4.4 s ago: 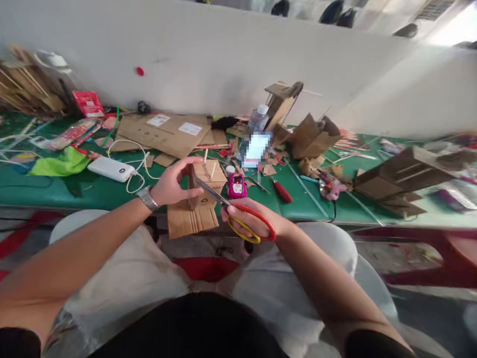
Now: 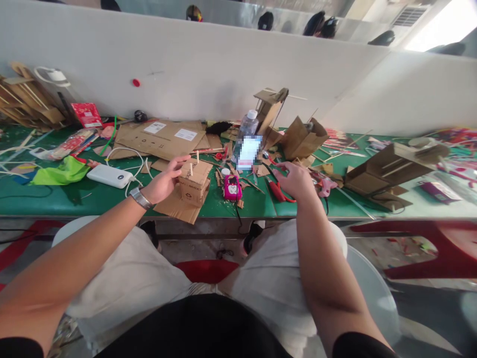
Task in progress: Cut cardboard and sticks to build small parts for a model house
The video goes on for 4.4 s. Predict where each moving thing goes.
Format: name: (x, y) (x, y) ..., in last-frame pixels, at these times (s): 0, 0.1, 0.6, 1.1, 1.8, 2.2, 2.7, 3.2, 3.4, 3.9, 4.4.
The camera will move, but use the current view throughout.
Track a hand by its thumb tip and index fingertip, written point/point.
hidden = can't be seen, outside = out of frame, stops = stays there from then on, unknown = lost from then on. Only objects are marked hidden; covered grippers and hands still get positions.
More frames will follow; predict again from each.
left hand: (181, 171)/(189, 158) (182, 171)/(189, 158) (194, 191)/(190, 156) (181, 184)/(191, 163) (188, 180)/(196, 166) (190, 195)/(201, 168) (181, 167)/(190, 170) (186, 170)/(185, 171) (184, 165)/(183, 169) (185, 200)/(188, 167) (192, 192)/(189, 163)
right hand: (275, 170)/(276, 166) (273, 171)/(274, 166) (257, 175)/(256, 173) (234, 185)/(233, 181) (207, 204)/(208, 196) (208, 199)/(208, 194) (209, 199)/(208, 194) (206, 201)/(206, 196) (205, 201)/(206, 196) (207, 200)/(205, 194) (208, 203)/(205, 189)

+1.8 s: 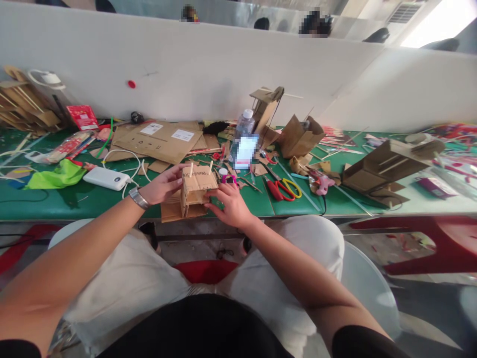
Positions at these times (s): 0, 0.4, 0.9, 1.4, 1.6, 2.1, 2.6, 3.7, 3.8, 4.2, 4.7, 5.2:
small cardboard house model with sticks: (196, 190) (195, 188) (193, 187) (192, 187) (192, 187) (191, 186) (192, 181) (196, 177) (198, 177) (203, 184) (194, 162) (195, 170)
bundle of black cord on a stick: (215, 127) (215, 127) (215, 127) (215, 127) (215, 127) (215, 127) (215, 127) (206, 129) (206, 130) (203, 121) (222, 113) (232, 183)
left hand: (184, 181)/(193, 167) (186, 196)/(197, 169) (177, 169)/(187, 171) (183, 171)/(182, 172) (180, 166)/(180, 170) (181, 201)/(185, 168) (188, 192)/(185, 164) (197, 196)/(198, 165) (197, 196)/(199, 166) (199, 204)/(205, 169) (193, 175)/(191, 151) (185, 182)/(180, 168)
right hand: (204, 205)/(205, 197) (205, 200)/(205, 194) (206, 199)/(205, 194) (204, 201)/(203, 197) (203, 202)/(203, 197) (204, 201)/(203, 194) (205, 204)/(202, 189) (210, 136)/(212, 126) (208, 134)/(213, 127) (207, 126)/(213, 118) (220, 118)/(226, 106) (237, 175)/(236, 174)

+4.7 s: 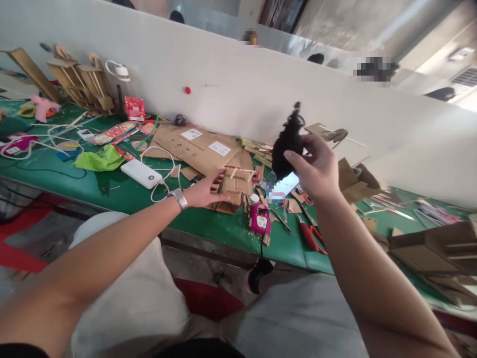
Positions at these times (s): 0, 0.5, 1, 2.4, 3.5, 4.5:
small cardboard house model with sticks: (236, 186) (237, 197) stops
bundle of black cord on a stick: (287, 147) (283, 229) (255, 243) (249, 256) (251, 263) (237, 262)
left hand: (230, 199)/(231, 171) (232, 214)/(228, 195) (249, 255)/(244, 226) (236, 256)/(240, 238) (239, 263)/(242, 244) (235, 229)/(236, 230)
right hand: (284, 152)/(291, 140) (286, 219)/(280, 213) (253, 242)/(253, 231) (252, 254)/(246, 231) (291, 220)/(276, 225) (244, 250)/(247, 251)

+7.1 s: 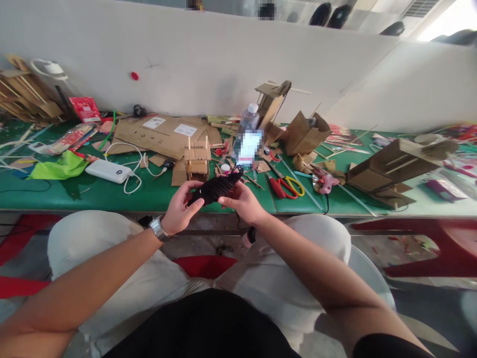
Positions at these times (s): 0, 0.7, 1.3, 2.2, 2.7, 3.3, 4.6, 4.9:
bundle of black cord on a stick: (216, 188) (214, 191) (205, 195) (205, 196) (203, 197) (203, 198) (207, 203) (204, 202)
left hand: (204, 199)/(202, 185) (200, 190)/(199, 193) (203, 194)/(201, 189) (206, 202)/(208, 190) (209, 204)/(204, 188) (210, 203)/(203, 189) (202, 194)/(213, 193) (211, 208)/(210, 197)
right hand: (217, 200)/(219, 183) (224, 188)/(223, 179) (212, 202)/(216, 192) (215, 199)/(216, 202) (214, 201)/(216, 200) (217, 198)/(215, 200) (210, 202)/(213, 190) (215, 197)/(216, 197)

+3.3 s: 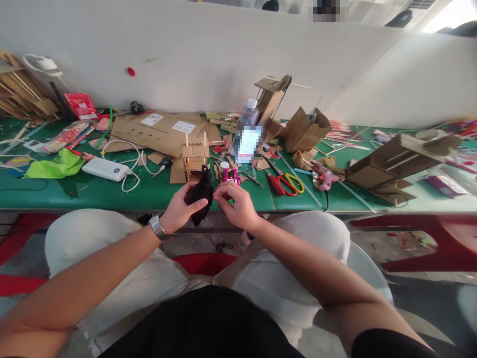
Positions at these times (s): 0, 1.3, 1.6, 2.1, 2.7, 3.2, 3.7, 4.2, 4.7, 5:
bundle of black cord on a stick: (201, 196) (205, 201) (202, 200) (196, 197) (198, 196) (194, 195) (193, 196) (191, 197) (198, 207) (213, 219)
left hand: (208, 200)/(201, 187) (200, 192)/(211, 191) (209, 206)/(209, 194) (194, 188)/(205, 188) (195, 185)/(211, 179) (197, 189)/(201, 188) (197, 186)/(199, 186) (187, 186)/(201, 186) (203, 204)/(210, 201) (212, 233)/(219, 214)
right hand: (216, 196)/(214, 198) (208, 200)/(211, 188) (214, 194)/(214, 195) (221, 185)/(223, 188) (205, 203)/(211, 204) (217, 190)/(219, 195) (253, 163)/(253, 169) (272, 154)/(273, 160) (279, 147)/(278, 156) (278, 147)/(276, 156)

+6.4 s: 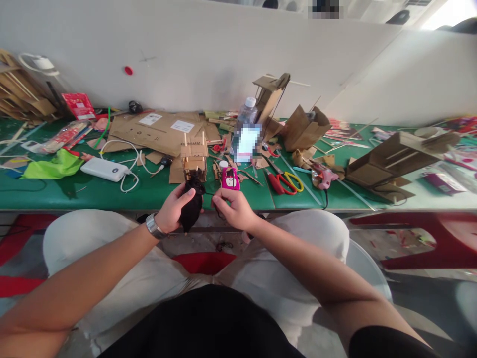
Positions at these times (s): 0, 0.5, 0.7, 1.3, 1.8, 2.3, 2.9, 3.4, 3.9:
bundle of black cord on a stick: (192, 202) (196, 212) (204, 216) (195, 210) (192, 209) (196, 214) (164, 181) (146, 172) (171, 182)
left hand: (196, 189)/(197, 190) (207, 207)/(205, 202) (211, 221)/(212, 214) (207, 201)/(204, 200) (200, 199)/(203, 199) (206, 209)/(207, 204) (162, 169)/(170, 170) (141, 160)/(149, 162) (179, 187)/(175, 175)
right hand: (211, 197)/(215, 208) (243, 167)/(244, 173) (243, 166)/(240, 170) (256, 158)/(261, 170) (225, 187)/(225, 185) (219, 188)/(218, 194) (269, 159)/(274, 172) unknown

